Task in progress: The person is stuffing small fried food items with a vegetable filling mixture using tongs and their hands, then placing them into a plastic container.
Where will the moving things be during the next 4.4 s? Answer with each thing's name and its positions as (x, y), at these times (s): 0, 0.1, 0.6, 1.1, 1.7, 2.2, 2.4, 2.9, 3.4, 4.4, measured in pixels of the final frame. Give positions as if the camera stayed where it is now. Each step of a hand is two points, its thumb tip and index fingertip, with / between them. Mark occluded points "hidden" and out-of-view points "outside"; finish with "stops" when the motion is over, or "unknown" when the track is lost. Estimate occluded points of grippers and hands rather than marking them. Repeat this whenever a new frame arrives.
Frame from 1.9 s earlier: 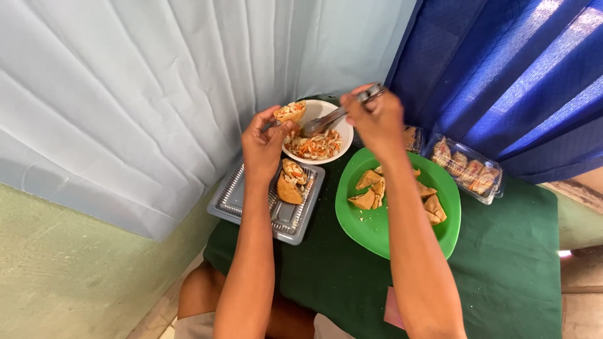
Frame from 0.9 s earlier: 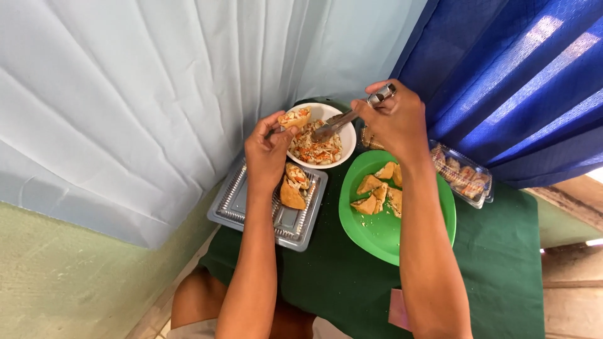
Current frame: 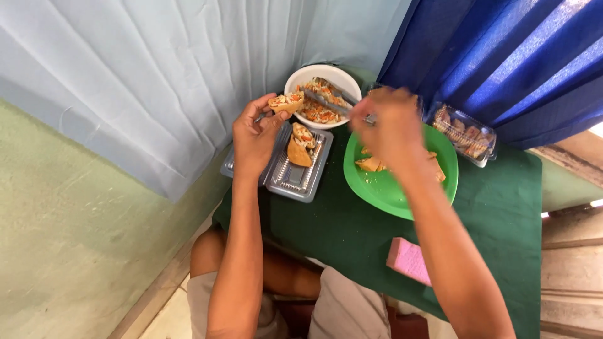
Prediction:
stuffed fried tofu piece: (286, 103) (285, 108) (288, 133) (288, 140) (302, 150) (297, 150) (297, 152) (295, 158) stops
left hand: (287, 113)/(275, 94) (285, 119)/(273, 99) (285, 143)/(275, 124) (289, 151)/(279, 130) (297, 162)/(293, 136) (292, 158)/(287, 137) (292, 161)/(289, 142) (285, 164)/(289, 146) (287, 170)/(292, 140) (287, 170)/(296, 146)
right hand: (354, 119)/(354, 118) (325, 152)/(328, 149) (308, 162)/(315, 160) (310, 164)/(318, 157) (315, 161)/(311, 134) (338, 149)/(330, 140) (334, 152)/(326, 143) (334, 150)/(331, 148) (323, 147)/(318, 150) (316, 154)/(324, 153)

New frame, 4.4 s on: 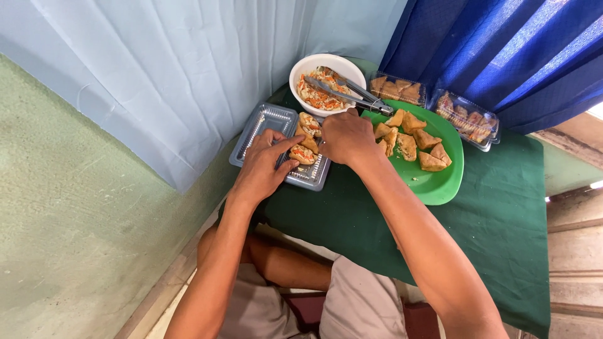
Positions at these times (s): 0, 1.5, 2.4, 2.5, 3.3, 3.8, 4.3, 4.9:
left hand: (296, 163)/(305, 138) (294, 159)/(297, 138) (296, 160)/(297, 138) (298, 161)/(298, 139) (299, 151)/(297, 143) (295, 148)/(291, 136) (282, 161)/(286, 164) (318, 176)/(322, 169)
right hand: (323, 148)/(330, 146) (308, 151)/(309, 151) (307, 153)/(304, 153) (306, 153)/(303, 153) (306, 149)/(303, 145) (321, 165)/(322, 168) (322, 163)/(311, 158) (328, 171)/(330, 179)

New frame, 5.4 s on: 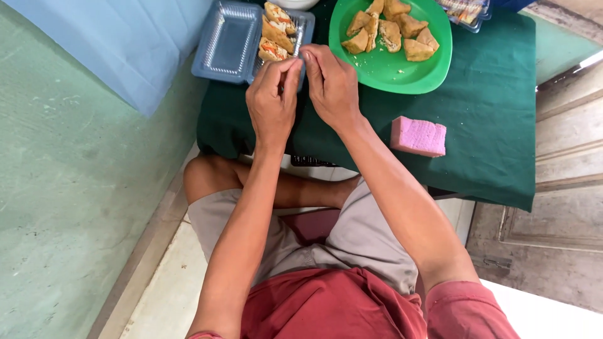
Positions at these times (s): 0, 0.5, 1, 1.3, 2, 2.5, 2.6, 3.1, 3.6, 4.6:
fried tofu triangle: (356, 42) (356, 42) (356, 42) (356, 42) (356, 42) (356, 42) (356, 42) (356, 42) (356, 42) (379, 5)
left hand: (298, 68)/(296, 64) (302, 70)/(294, 74) (287, 27)/(290, 11) outside outside outside outside outside (363, 3)/(357, 10) (373, 27)/(375, 10)
right hand: (306, 57)/(303, 51) (306, 62)/(315, 81) (308, 43)/(319, 1) outside outside outside outside outside outside (389, 16)/(382, 5)

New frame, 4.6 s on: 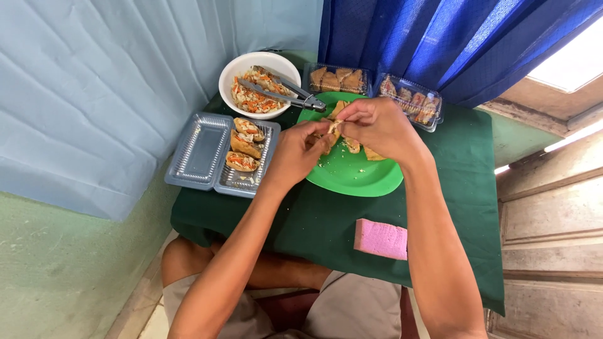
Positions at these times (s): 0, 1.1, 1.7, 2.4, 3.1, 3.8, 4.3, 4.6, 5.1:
metal tongs: (283, 90) (283, 90) (283, 90) (283, 90) (283, 90) (283, 90) (283, 90) (276, 92) (265, 57)
slit fried tofu piece: (351, 144) hidden hidden (357, 126) (331, 125) (256, 78) (250, 80) (226, 53) (226, 65)
fried tofu triangle: (334, 126) (327, 130) (325, 131) (332, 148) (334, 143) stops
left hand: (331, 142)/(332, 127) (316, 136)/(317, 113) (322, 139)/(322, 114) (330, 143)/(328, 133) (325, 140)/(330, 115) (264, 109)/(242, 64) (263, 99)/(243, 57) (244, 67)/(216, 39) (242, 75)/(215, 51)
right hand: (345, 131)/(339, 121) (337, 130)/(331, 122) (332, 132)/(329, 125) (363, 138)/(362, 126) (338, 126)/(336, 119) (263, 77)/(260, 78) (269, 70)/(267, 67) (297, 116)/(293, 95) (260, 51)/(270, 43)

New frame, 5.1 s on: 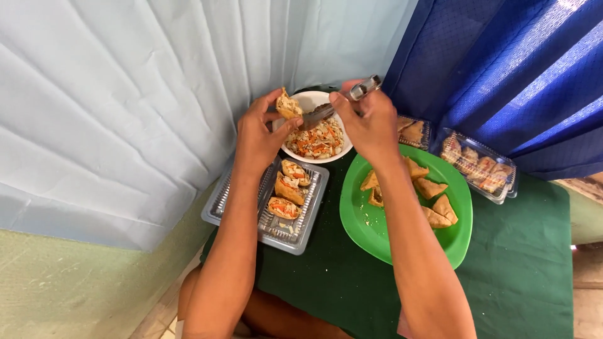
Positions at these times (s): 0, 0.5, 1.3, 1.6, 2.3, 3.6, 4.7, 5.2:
metal tongs: (334, 106) (336, 111) (346, 110) (347, 97) (321, 117) (363, 99) (340, 111) (358, 110)
left hand: (304, 119)/(280, 90) (299, 119)/(272, 90) (299, 117)/(272, 92) stops
right hand: (329, 98)/(339, 90) (335, 99)/(340, 101) (354, 94)/(360, 94) (347, 89)/(357, 81) (319, 127)/(314, 112) (370, 89)/(374, 84) (347, 99)/(349, 95) (363, 101)/(369, 104)

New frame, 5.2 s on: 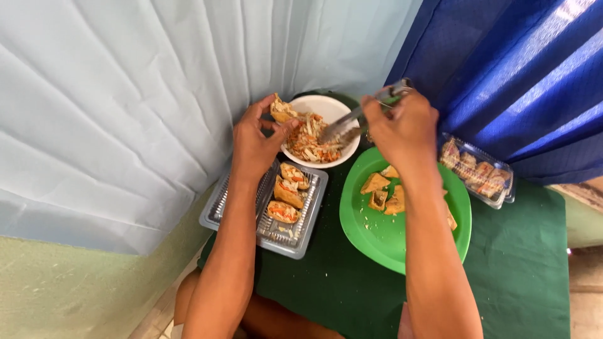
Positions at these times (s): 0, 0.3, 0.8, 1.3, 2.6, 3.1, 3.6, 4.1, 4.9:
metal tongs: (361, 112) (366, 105) (363, 102) (354, 113) (353, 109) (365, 109) (374, 98) (390, 93) (398, 88)
left hand: (296, 121)/(271, 96) (298, 121)/(272, 97) (294, 124)/(273, 97) (294, 126)/(274, 100) (296, 117)/(272, 92) (297, 125)/(269, 89) (298, 125)/(284, 102) (291, 125)/(283, 106) (293, 122)/(281, 106)
right hand: (366, 103)/(371, 106) (375, 91)/(379, 96) (366, 95)/(372, 81) (351, 113)/(356, 100) (359, 103)/(365, 88) (365, 106)/(374, 96) (379, 96)/(387, 88) (399, 82)/(407, 75) (409, 79)/(420, 71)

